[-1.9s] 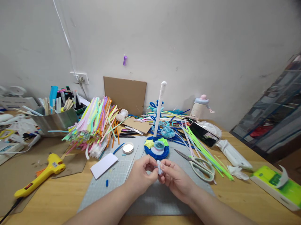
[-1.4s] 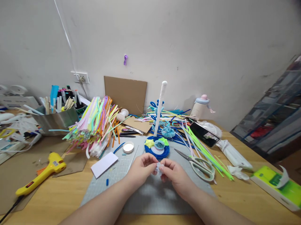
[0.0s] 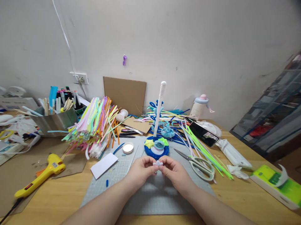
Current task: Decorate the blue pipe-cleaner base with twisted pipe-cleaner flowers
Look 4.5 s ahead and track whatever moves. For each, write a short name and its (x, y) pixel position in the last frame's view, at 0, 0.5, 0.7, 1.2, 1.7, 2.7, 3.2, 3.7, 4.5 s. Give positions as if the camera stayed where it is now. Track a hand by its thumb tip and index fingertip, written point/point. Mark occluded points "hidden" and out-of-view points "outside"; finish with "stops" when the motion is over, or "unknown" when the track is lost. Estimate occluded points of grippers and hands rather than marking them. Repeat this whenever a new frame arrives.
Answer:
pale blue pipe-cleaner flower: (158, 164) (158, 162) (160, 168) (157, 165) (157, 169) (155, 177) stops
left hand: (162, 166)/(158, 167) (160, 163)/(156, 163) (161, 168)/(158, 166) (158, 165)/(155, 168) (156, 171)/(155, 172) (150, 160)/(151, 161) (132, 143)/(137, 140) unknown
right hand: (159, 166)/(159, 167) (164, 158)/(160, 160) (161, 160)/(161, 168) (156, 165)/(160, 168) (158, 171)/(161, 175) (165, 160)/(164, 159) (164, 166)/(161, 168) (169, 161)/(166, 164) (176, 158)/(175, 158)

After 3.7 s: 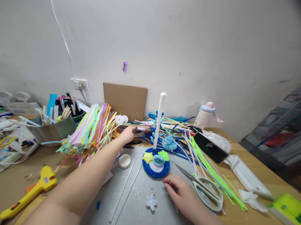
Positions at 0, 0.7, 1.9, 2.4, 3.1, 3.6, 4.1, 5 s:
small white bead: hidden hidden hidden hidden (131, 163) (141, 207) (157, 192) (157, 195)
right hand: (168, 184)/(165, 187) (177, 180)/(176, 180) (169, 188)/(166, 184) (176, 184)/(175, 187) (206, 151)/(210, 142) (195, 151)/(197, 141) (161, 195)/(158, 198) (158, 196)/(158, 196)

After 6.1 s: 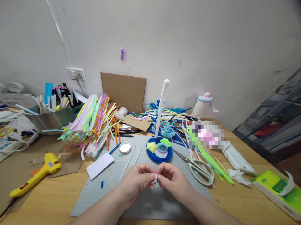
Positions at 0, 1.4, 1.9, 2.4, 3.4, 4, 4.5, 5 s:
small white bead: (156, 177) (160, 177) (163, 181) (163, 189) (162, 189) (161, 186) (162, 183) (164, 167)
yellow hot glue gun: (40, 173) (22, 181) (128, 208) (129, 215) hidden (130, 216) (130, 211) (80, 184)
left hand: (157, 174)/(156, 174) (34, 191)/(22, 185) (129, 219)/(137, 207) (135, 224)/outside unknown
right hand: (154, 175)/(157, 176) (157, 177)/(162, 176) (161, 180)/(165, 180) (160, 188)/(165, 188) (160, 189)/(164, 189) (160, 187)/(163, 187) (160, 183)/(163, 183) (164, 167)/(167, 169)

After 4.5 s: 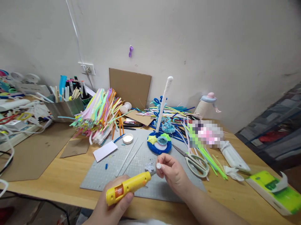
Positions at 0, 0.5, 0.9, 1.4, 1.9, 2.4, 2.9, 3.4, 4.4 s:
pale blue pipe-cleaner flower: (150, 168) (150, 168) (150, 168) (151, 164) (153, 154) (151, 155) (152, 155) (156, 158) (156, 162)
small white bead: (159, 166) (162, 154) (167, 148) (158, 156) (159, 157) (159, 157) (160, 155) (160, 157) (157, 161)
yellow hot glue gun: (129, 186) (89, 162) (64, 147) (62, 153) stops
right hand: (156, 165)/(160, 166) (161, 153)/(164, 156) (167, 148)/(169, 149) (157, 156)/(160, 157) (158, 156)/(160, 158) (157, 156)/(159, 158) (158, 153)/(160, 156) (160, 156)/(162, 158) (163, 165)/(162, 166)

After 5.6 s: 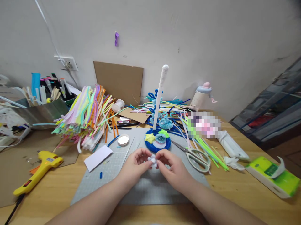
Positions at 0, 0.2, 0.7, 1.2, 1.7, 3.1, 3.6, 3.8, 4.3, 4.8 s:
left hand: (156, 161)/(152, 157) (156, 160)/(151, 156) (156, 162)/(153, 165) (155, 162)/(150, 165) (156, 159)/(154, 161) (157, 163)/(150, 165) (155, 163)/(150, 163) (156, 164)/(150, 164) (153, 163)/(150, 164) (155, 162)/(150, 161)
right hand: (157, 162)/(156, 162) (153, 161)/(155, 164) (153, 161)/(155, 169) (154, 163)/(155, 172) (155, 158)/(156, 166) (155, 160)/(155, 164) (153, 161)/(155, 166) (154, 162)/(155, 167) (154, 160)/(156, 168) (152, 160)/(153, 166)

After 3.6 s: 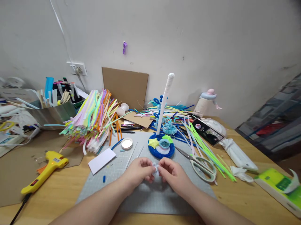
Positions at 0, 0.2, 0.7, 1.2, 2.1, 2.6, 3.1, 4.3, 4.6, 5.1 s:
left hand: (160, 169)/(154, 168) (161, 170)/(155, 170) (157, 169)/(155, 170) (160, 168)/(154, 166) (160, 169)/(154, 169) (159, 171)/(154, 171) (160, 174)/(157, 176) (157, 164)/(155, 165) (160, 166)/(156, 164) (159, 169)/(158, 168)

